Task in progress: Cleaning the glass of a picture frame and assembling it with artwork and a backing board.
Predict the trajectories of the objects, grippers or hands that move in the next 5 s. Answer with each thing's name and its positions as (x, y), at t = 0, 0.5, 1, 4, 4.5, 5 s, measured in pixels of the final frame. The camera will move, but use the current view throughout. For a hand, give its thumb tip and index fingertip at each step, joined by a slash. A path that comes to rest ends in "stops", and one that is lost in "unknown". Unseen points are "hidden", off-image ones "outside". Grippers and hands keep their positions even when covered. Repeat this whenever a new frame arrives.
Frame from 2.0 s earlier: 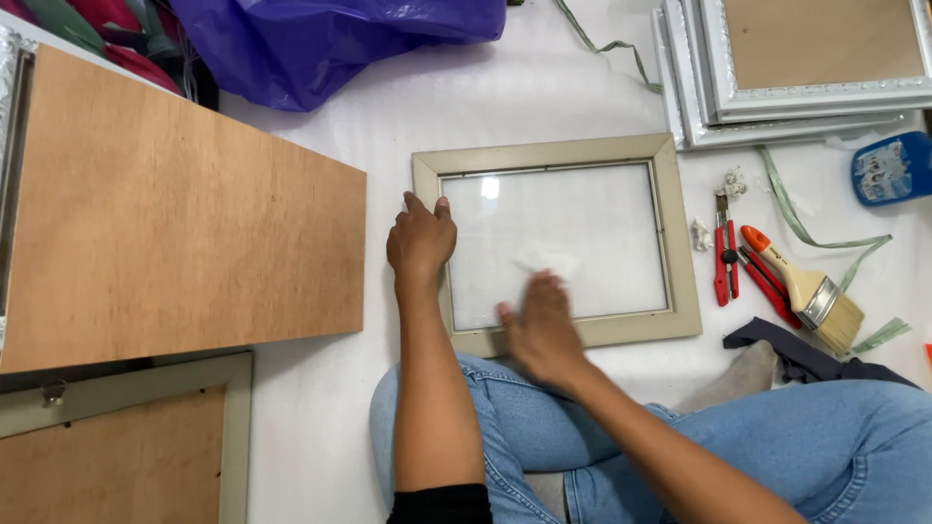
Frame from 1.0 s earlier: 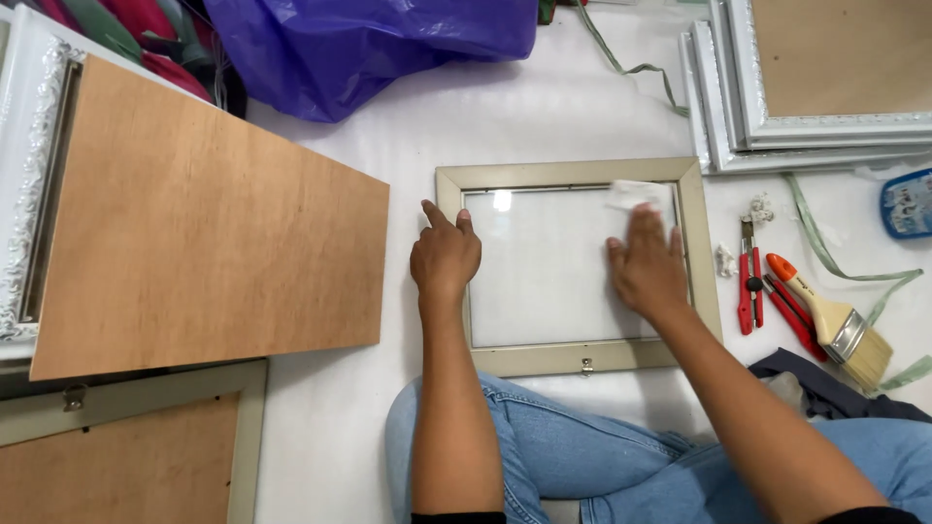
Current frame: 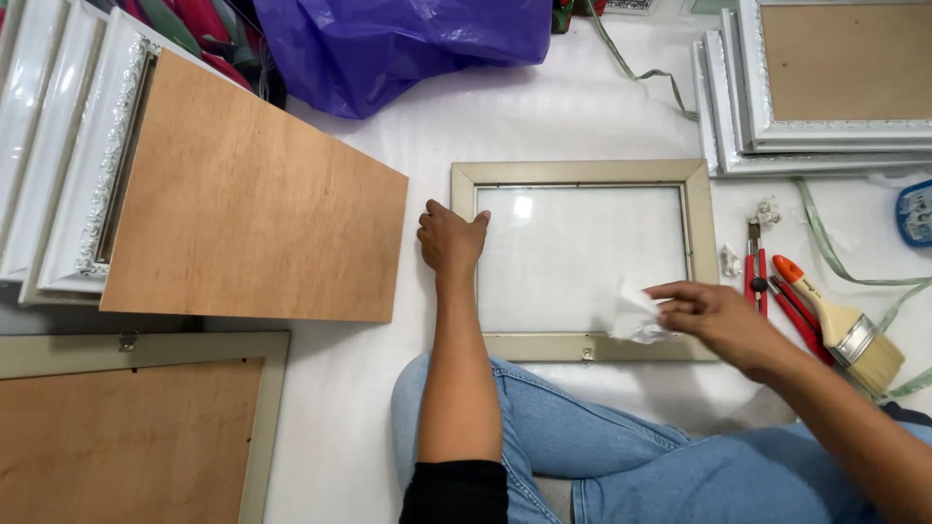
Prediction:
white tissue: (635, 314) (713, 259) (730, 208) stops
white paper sheet: hidden hidden hidden outside (838, 371) (684, 278)
left hand: (484, 219)/(438, 210) (482, 203)/(440, 194) (569, 229)/(562, 222) (844, 506)/(823, 440) (750, 457)/(717, 407) (526, 268)/(518, 220)
right hand: (667, 323)/(648, 296) (756, 272)/(749, 238) (803, 241)/(792, 240) outside outside (862, 238)/(827, 231)

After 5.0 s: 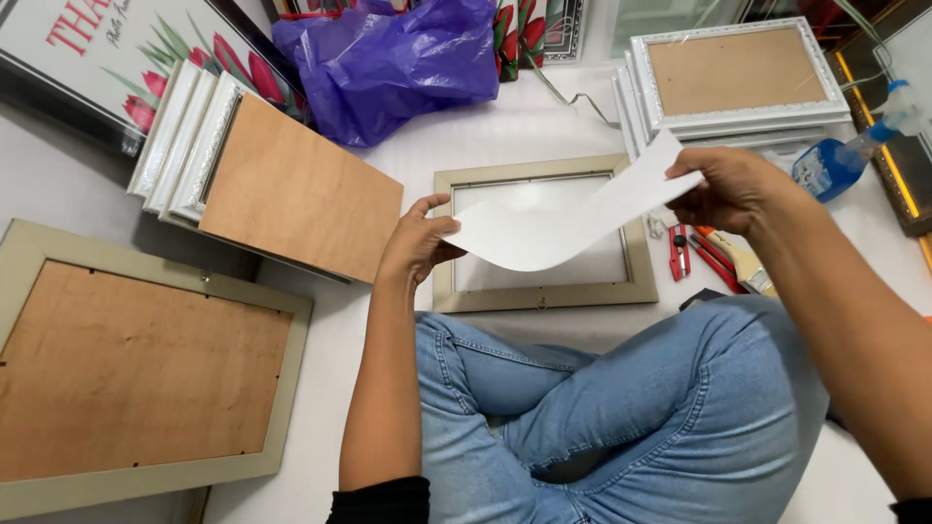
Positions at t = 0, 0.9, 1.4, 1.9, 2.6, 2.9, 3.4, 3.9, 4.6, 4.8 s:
white paper sheet: (568, 226) (543, 180) (540, 213) (532, 246) (531, 241) (532, 245) (530, 251) (534, 250) (530, 260) (530, 260)
plywood backing board: (306, 196) (306, 196) (306, 196) (306, 196) (306, 196) (306, 196) (306, 196) (306, 196) (306, 196) (280, 213)
left hand: (451, 227)/(451, 201) (442, 227)/(445, 212) (441, 251)/(440, 246) (444, 279)/(437, 267) (457, 293)/(443, 250) (458, 295)/(447, 255) (477, 277)/(451, 254) (482, 267)/(458, 242) (422, 232)/(385, 221) (339, 253)/(299, 284)
right hand: (677, 175)/(668, 180) (628, 176)/(624, 166) (617, 212)/(614, 201) (616, 259)/(622, 217) (612, 283)/(612, 233) (612, 286)/(611, 232) (606, 289)/(613, 240) (601, 277)/(612, 231) (595, 264)/(608, 222) (590, 262)/(601, 222)

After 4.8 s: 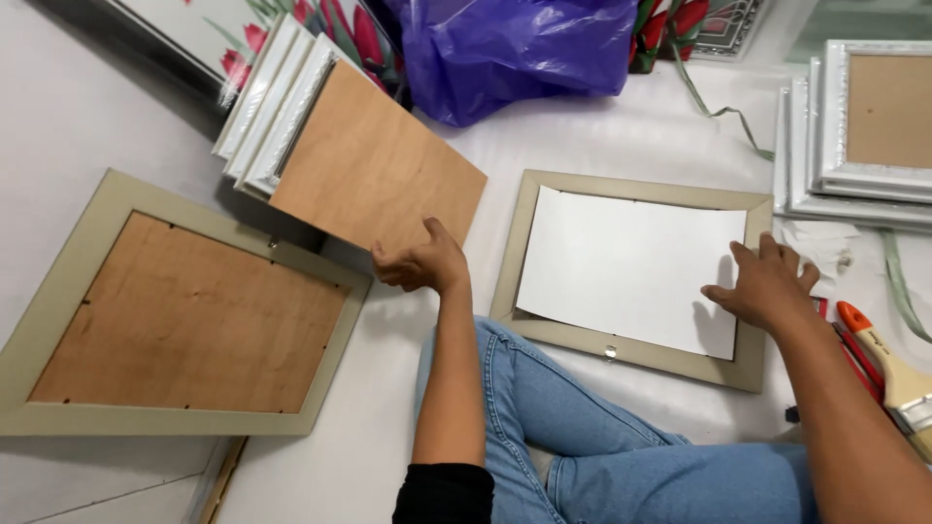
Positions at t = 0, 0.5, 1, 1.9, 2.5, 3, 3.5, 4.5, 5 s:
plywood backing board: (379, 167) (404, 176) (543, 153) (653, 184) (908, 154) (844, 158) (850, 179) (775, 182) (817, 166)
left hand: (427, 219)/(382, 241) (429, 221)/(413, 223) (514, 217)/(520, 190) (633, 250)/(657, 232) (519, 231)/(487, 209) (538, 248)/(499, 244) (556, 228)/(537, 196) (597, 80)/outside (557, 48)/(537, 13)
right hand: (705, 293)/(734, 250) (703, 288)/(733, 251) (710, 288)/(738, 256) (746, 244)/(737, 234) outside/(926, 218) outside/(928, 210) (929, 234)/(924, 227) (842, 223)/(829, 225) (872, 222)/(861, 220)

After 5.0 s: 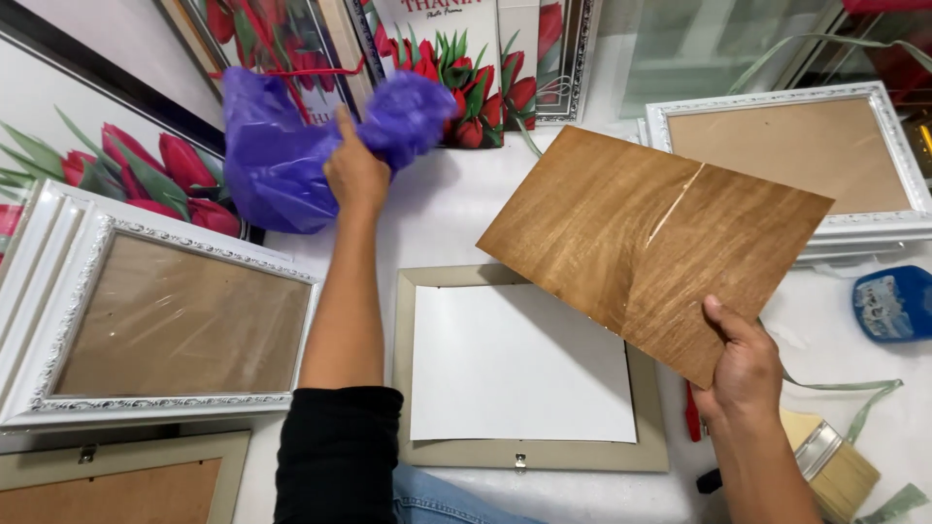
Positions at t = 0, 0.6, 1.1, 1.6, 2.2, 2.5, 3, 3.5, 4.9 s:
plywood backing board: (655, 245) (572, 319) (560, 425) (573, 348) (564, 375) (556, 380) (552, 368) (545, 377) (543, 375)
purple plastic bag: (323, 153) (337, 250) stops
left hand: (380, 161)/(346, 132) (422, 374)/(429, 349) (391, 469)/(389, 469) (392, 395)/(344, 370) (417, 401)/(379, 391) (417, 405)/(388, 393) (420, 403)/(397, 394) (419, 403)/(396, 391) (415, 396)/(394, 387)
right hand: (719, 307)/(710, 297) (731, 354)/(713, 329) (716, 337)/(767, 279) (732, 345)/(715, 311) (668, 348)/(662, 328) (655, 355)/(651, 334) (646, 352)/(642, 329) (622, 370)/(643, 337) (636, 374)/(647, 340)

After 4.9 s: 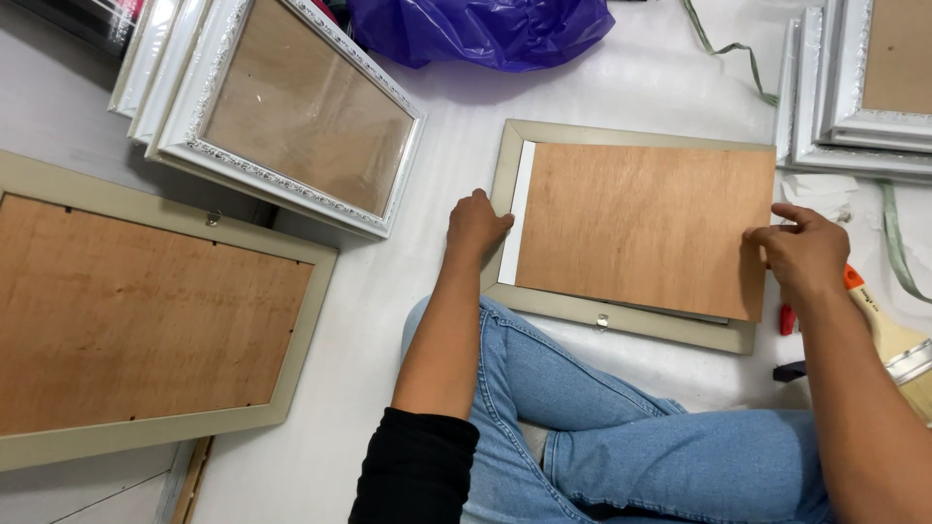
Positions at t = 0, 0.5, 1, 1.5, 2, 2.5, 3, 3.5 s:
plywood backing board: (644, 229) (628, 232) (630, 233) (637, 248) (645, 234) (636, 235) stops
left hand: (507, 222)/(486, 211) (517, 211)/(489, 215) (514, 213)/(489, 213) (521, 213)/(490, 214) (523, 244)/(489, 213) (518, 250)/(492, 214) (522, 232)/(496, 212) (531, 229)/(495, 211)
right hand: (753, 240)/(774, 212) (721, 252)/(752, 222) (725, 254)/(752, 227) (733, 258)/(759, 228) (748, 238)/(769, 231) (708, 276)/(754, 239) (717, 270)/(736, 265) (733, 273)/(742, 259)

